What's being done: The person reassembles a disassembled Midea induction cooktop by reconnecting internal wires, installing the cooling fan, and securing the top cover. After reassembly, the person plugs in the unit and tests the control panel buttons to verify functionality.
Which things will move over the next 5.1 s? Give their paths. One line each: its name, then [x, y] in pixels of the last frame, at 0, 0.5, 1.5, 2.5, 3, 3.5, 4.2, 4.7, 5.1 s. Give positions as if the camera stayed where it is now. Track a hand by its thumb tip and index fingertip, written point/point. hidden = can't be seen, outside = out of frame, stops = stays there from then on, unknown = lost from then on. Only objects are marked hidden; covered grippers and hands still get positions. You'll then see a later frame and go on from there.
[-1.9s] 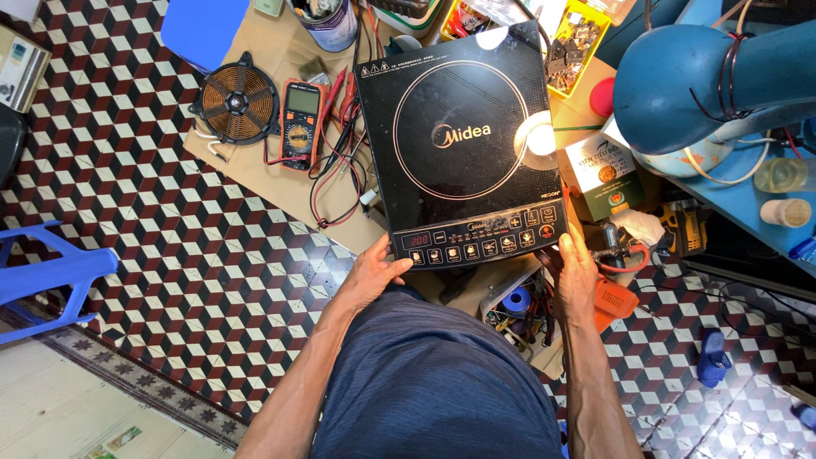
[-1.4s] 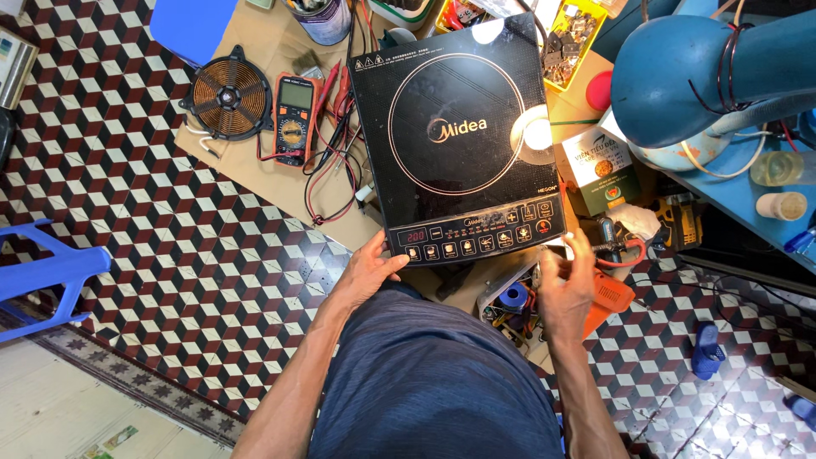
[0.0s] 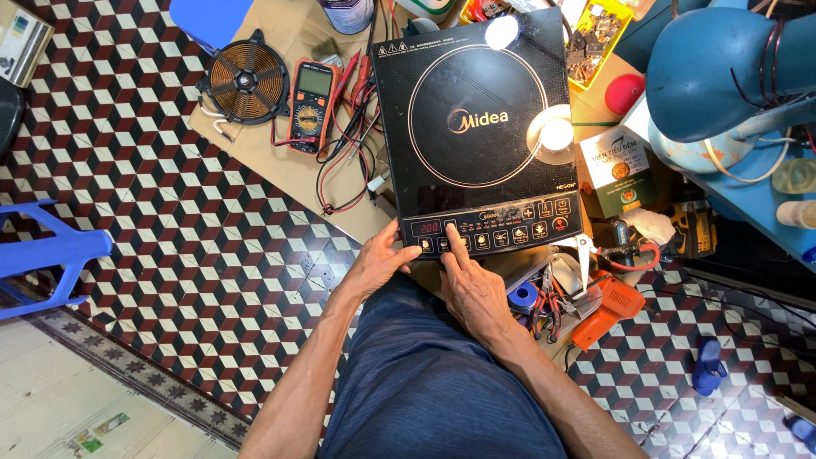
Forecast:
right hand: [445, 276]/[449, 264] [448, 276]/[450, 264] [448, 270]/[450, 261] [448, 269]/[450, 257] [447, 280]/[451, 263] [455, 303]/[458, 286] [453, 297]/[458, 279] stops

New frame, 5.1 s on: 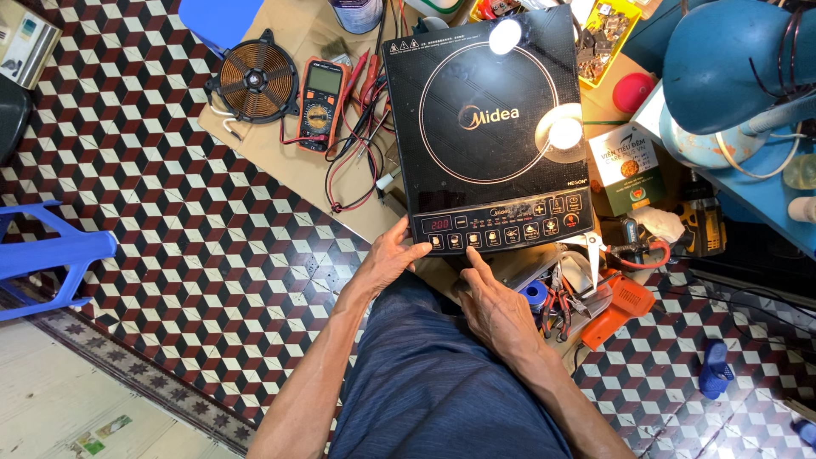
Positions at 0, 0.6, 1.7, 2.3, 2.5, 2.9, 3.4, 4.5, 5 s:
left hand: [429, 246]/[419, 208] [430, 245]/[419, 207] [431, 247]/[425, 208] [424, 231]/[424, 210] stops
right hand: [461, 297]/[467, 277] [463, 297]/[469, 279] [455, 297]/[452, 270] [453, 293]/[452, 268] [452, 294]/[452, 271] [453, 295]/[453, 271] [453, 299]/[454, 273] [542, 274]/[553, 253] [529, 277]/[537, 256]

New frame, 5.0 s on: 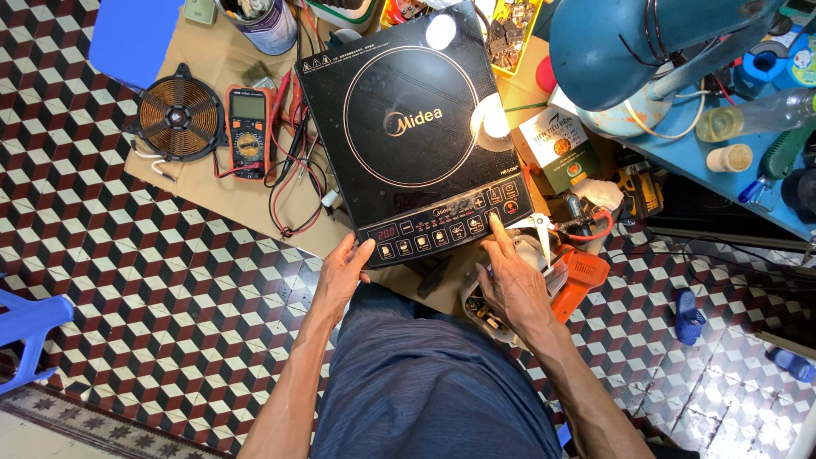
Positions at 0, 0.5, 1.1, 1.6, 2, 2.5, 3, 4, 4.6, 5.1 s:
left hand: [370, 241]/[373, 230] [370, 241]/[373, 230] [371, 241]/[372, 229] [355, 224]/[346, 211] [350, 202]/[340, 192] [349, 202]/[338, 192] [362, 220]/[343, 203] [389, 258]/[378, 234] stops
right hand: [482, 269]/[486, 248] [531, 210]/[539, 205] [523, 206]/[521, 203] [525, 204]/[523, 203] [518, 207]/[519, 204] [509, 209]/[519, 207] [511, 211]/[519, 202] [499, 214]/[526, 199] stops

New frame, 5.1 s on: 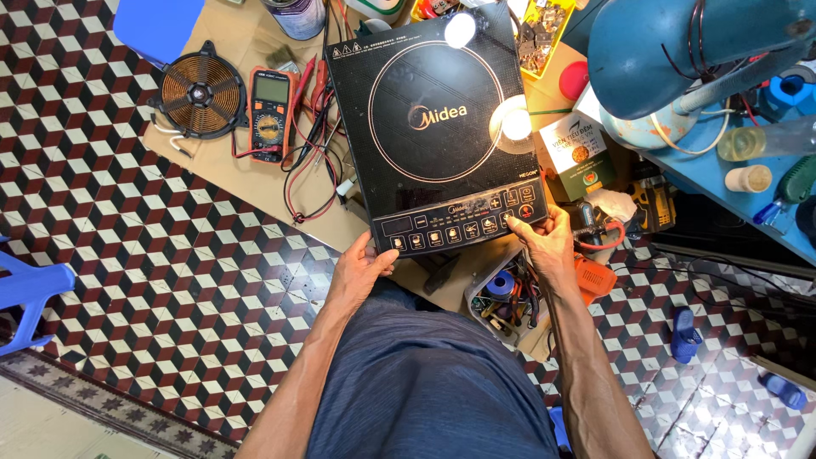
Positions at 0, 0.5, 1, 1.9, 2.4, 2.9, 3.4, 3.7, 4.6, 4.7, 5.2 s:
right hand: [512, 220]/[535, 207] [509, 220]/[535, 207] [508, 221]/[535, 208] [507, 219]/[533, 206] [537, 210]/[536, 204] [527, 212]/[533, 207] stops

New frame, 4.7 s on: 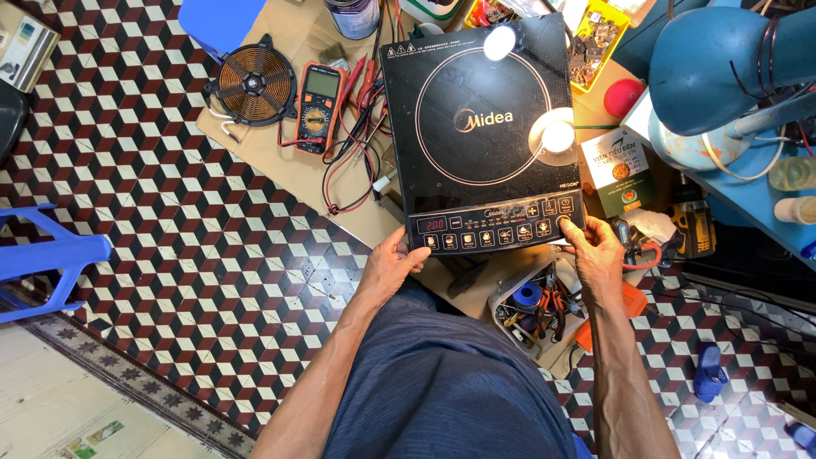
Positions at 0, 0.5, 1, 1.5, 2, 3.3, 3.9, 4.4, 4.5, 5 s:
left hand: [427, 250]/[415, 228] [428, 250]/[414, 224] [427, 249]/[415, 226] [429, 250]/[414, 225] [427, 249]/[415, 224] [426, 250]/[415, 225] [425, 251]/[414, 223] [426, 251]/[413, 224] [425, 251]/[414, 224] [450, 224]/[397, 189]

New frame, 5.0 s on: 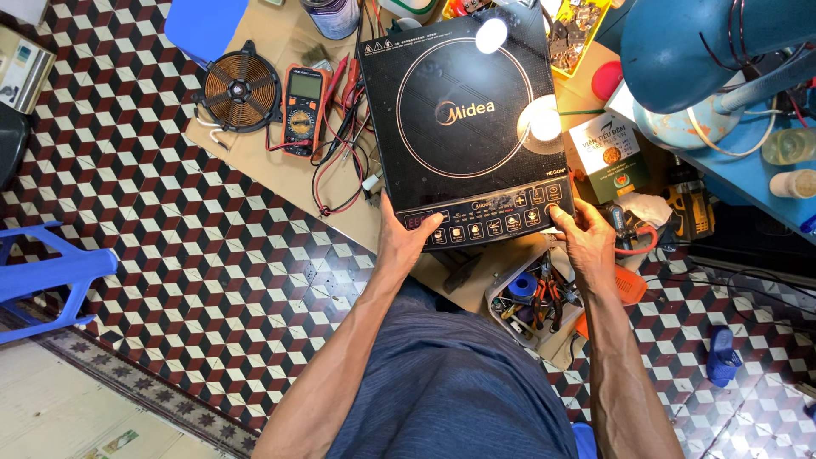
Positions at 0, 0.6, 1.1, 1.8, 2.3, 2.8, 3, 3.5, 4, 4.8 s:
left hand: [439, 219]/[385, 186] [441, 218]/[382, 186] [443, 218]/[380, 186] [444, 217]/[382, 186] [442, 217]/[383, 185] [440, 216]/[383, 183] [436, 208]/[382, 185] [418, 193]/[382, 180] [410, 193]/[383, 181] [408, 191]/[385, 178]

